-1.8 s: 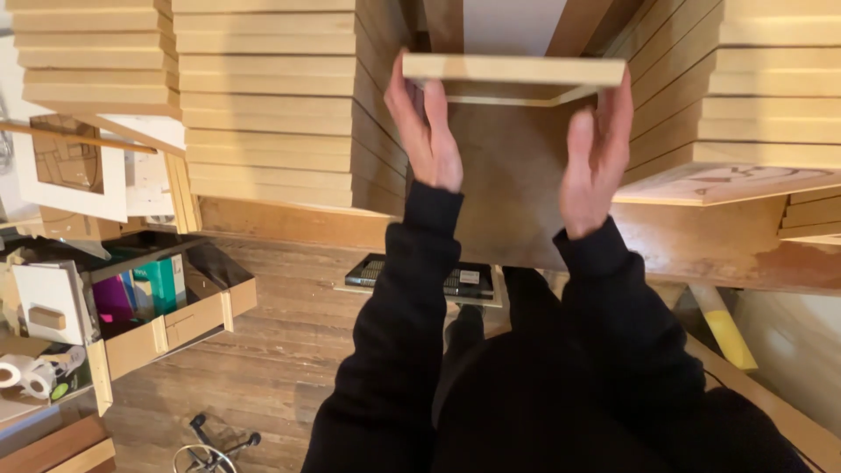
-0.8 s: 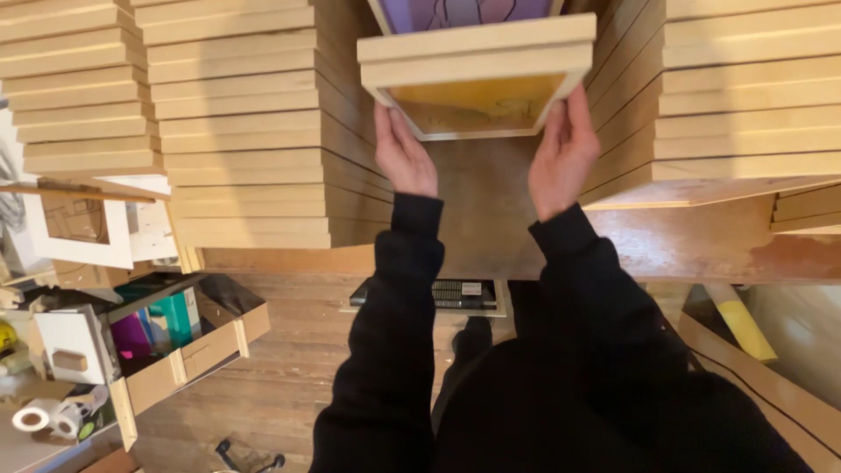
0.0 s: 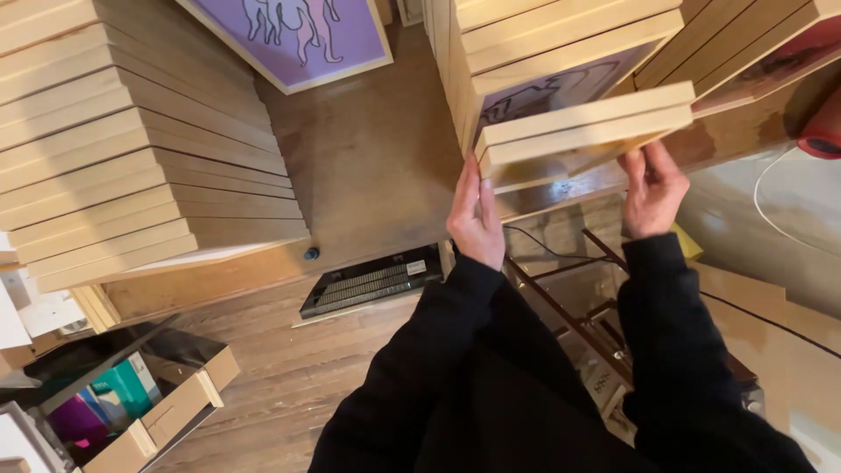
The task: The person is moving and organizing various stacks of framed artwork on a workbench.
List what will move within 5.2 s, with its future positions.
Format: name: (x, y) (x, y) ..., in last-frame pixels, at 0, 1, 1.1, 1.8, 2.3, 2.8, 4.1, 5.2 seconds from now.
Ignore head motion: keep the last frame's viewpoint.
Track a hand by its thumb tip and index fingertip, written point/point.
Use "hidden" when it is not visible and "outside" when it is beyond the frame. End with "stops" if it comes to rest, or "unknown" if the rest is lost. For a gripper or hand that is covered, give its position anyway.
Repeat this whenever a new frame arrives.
wood-framed yellow artwork: (585, 147) (599, 113) (595, 110) (540, 187) stops
wooden frame with brown backing and white label: (585, 113) (604, 77) (600, 71) (603, 99) stops
wood-framed purple artwork: (300, 33) (300, 33) (300, 33) (364, 32) (352, 110) (375, 161) (362, 191) (362, 191)
small dark teal stamp: (311, 254) (311, 254) (311, 254) (311, 254) (311, 254) (311, 254) (355, 290) (457, 244)
left hand: (484, 182)/(470, 155) (499, 148)/(484, 122) (497, 150)/(482, 123) (317, 13)/outside (334, 141)/(327, 102) (402, 262)/(401, 240) (366, 284)/(349, 276) (393, 319)/(366, 285)
right hand: (631, 149)/(637, 127) (647, 101)/(646, 83) (642, 104)/(647, 82) (433, 180)/(421, 176) (449, 166)/(427, 162) (465, 224)/(456, 223) (447, 239)/(440, 240) (475, 251)/(458, 233)

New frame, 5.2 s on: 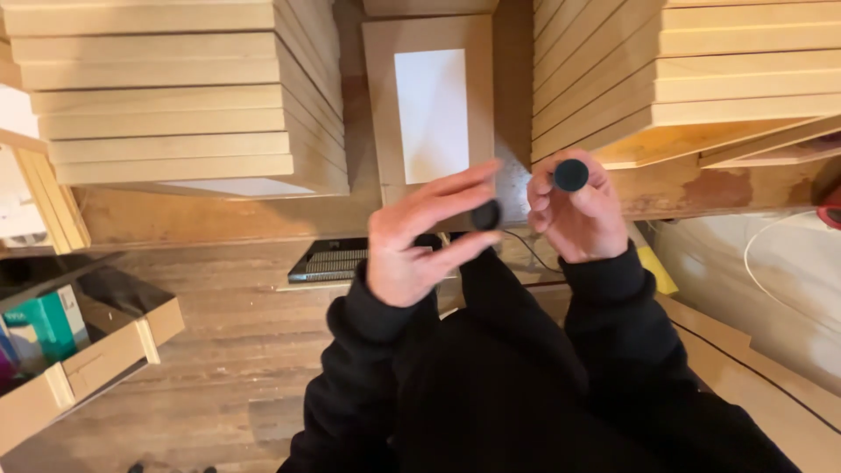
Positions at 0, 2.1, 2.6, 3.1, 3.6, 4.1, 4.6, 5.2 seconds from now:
small dark teal stamp: (570, 175) hidden hidden (437, 130) (412, 183) (414, 193) (409, 275) (405, 276)
small black stamp cap: (485, 215) hidden hidden hidden (389, 279) (398, 275) (418, 270) hidden
left hand: (492, 237)/(485, 186) outside unknown
right hand: (581, 190)/(559, 171) (416, 13)/(429, 10) (417, 12)/(432, 10) (439, 145)/(450, 134) (420, 185)/(425, 179) (418, 189)/(425, 185) (419, 279)/(420, 264) (419, 277)/(417, 253)

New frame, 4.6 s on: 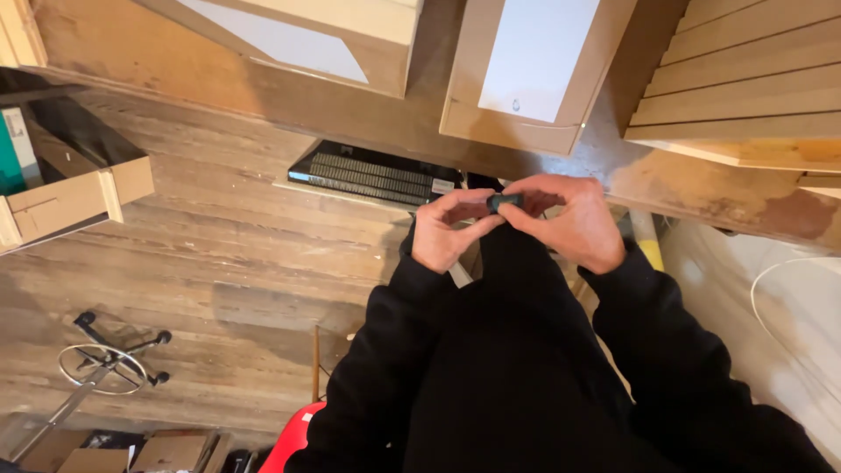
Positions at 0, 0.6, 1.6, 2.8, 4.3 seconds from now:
wood-framed purple artwork: (536, 59) (536, 59) outside outside outside
small dark teal stamp: (510, 202) (497, 203) outside outside (764, 171)
left hand: (494, 223)/(489, 196) (491, 216)/(486, 186) (551, 10)/outside outside (765, 187)/(764, 166)
right hand: (506, 213)/(509, 195) (501, 210)/(502, 182) (763, 46)/(792, 3) outside outside

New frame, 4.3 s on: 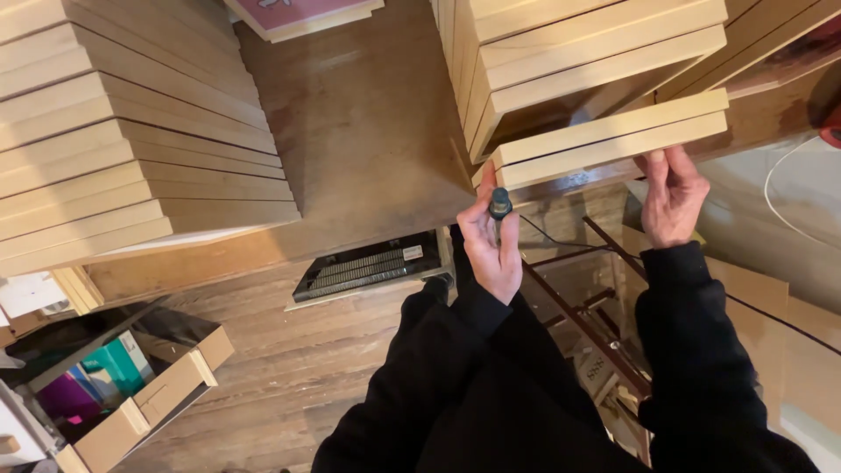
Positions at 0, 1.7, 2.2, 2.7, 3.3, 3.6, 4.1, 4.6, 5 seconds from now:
wood-framed purple artwork: (611, 151) (595, 159) stops
wooden frame with brown backing and white label: (611, 127) (543, 160) (543, 160) (543, 160) (543, 160) hidden hidden hidden hidden
wood-framed pink artwork: (309, 16) (309, 16) hidden hidden (342, 121) (361, 136) (368, 137) (364, 153) (364, 153)
small dark teal stamp: (499, 202) (350, 236) (340, 254) (335, 264) (342, 308) (354, 305) (361, 295) (374, 290) (392, 257)
left hand: (511, 212)/(493, 201) (362, 248)/(349, 232) (351, 268)/(341, 255) (345, 276)/(340, 262) (350, 319)/(346, 304) (361, 315)/(354, 301) (369, 301)/(360, 289) (379, 300)/(369, 287) (378, 315)/(371, 301)
right hand: (656, 149)/(653, 126) outside unknown

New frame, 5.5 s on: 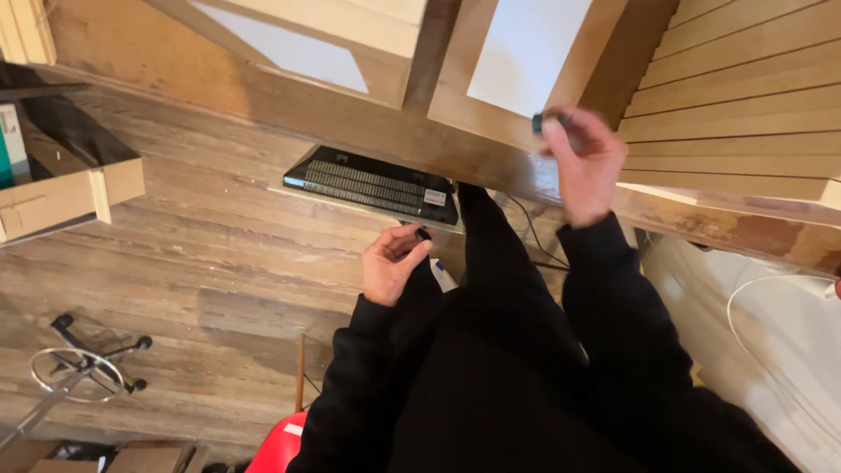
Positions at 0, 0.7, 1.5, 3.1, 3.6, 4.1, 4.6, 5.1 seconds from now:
wood-framed pink artwork: (528, 55) (528, 55) (528, 55) outside outside outside stops
small dark teal stamp: (544, 124) (511, 86) (499, 201) outside outside (554, 71) (248, 52) (260, 58)
small black stamp cap: (423, 234) (423, 226) (487, 205) hidden hidden hidden hidden hidden
left hand: (426, 244)/(418, 225) (429, 238)/(421, 220) (492, 218)/(491, 193) outside outside (551, 99)/(531, 63) (263, 67)/(237, 53) (260, 71)/(224, 42)
right hand: (552, 122)/(549, 113) (501, 91)/(506, 76) (503, 207)/(500, 189) outside outside (629, 8)/(601, 7) (427, 111)/(423, 100) (426, 116)/(451, 79)

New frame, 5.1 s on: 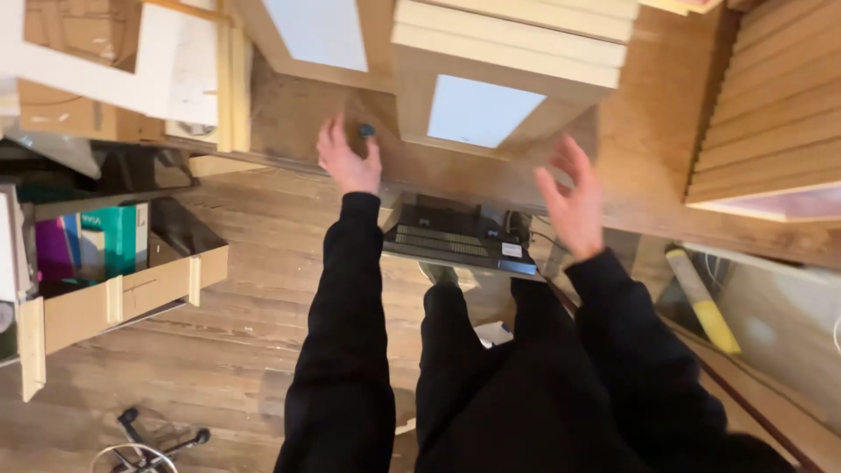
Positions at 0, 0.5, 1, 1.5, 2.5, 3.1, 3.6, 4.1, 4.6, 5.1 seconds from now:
wooden frame with brown backing and stamped white label: (484, 110) (511, 121) (547, 143) (651, 174) outside outside outside outside outside outside
left hand: (375, 143)/(349, 121) (432, 151)/(394, 112) (516, 194)/(517, 123) (540, 198)/(583, 170) (578, 213)/(619, 177) (641, 317)/(614, 246) (822, 128)/(767, 26) (720, 10)/outside outside outside
right hand: (542, 177)/(564, 144) (528, 190)/(571, 145) (562, 176)/(567, 154) (544, 225)/(539, 213) (522, 265)/(513, 246) outside/(793, 154) outside outside outside outside

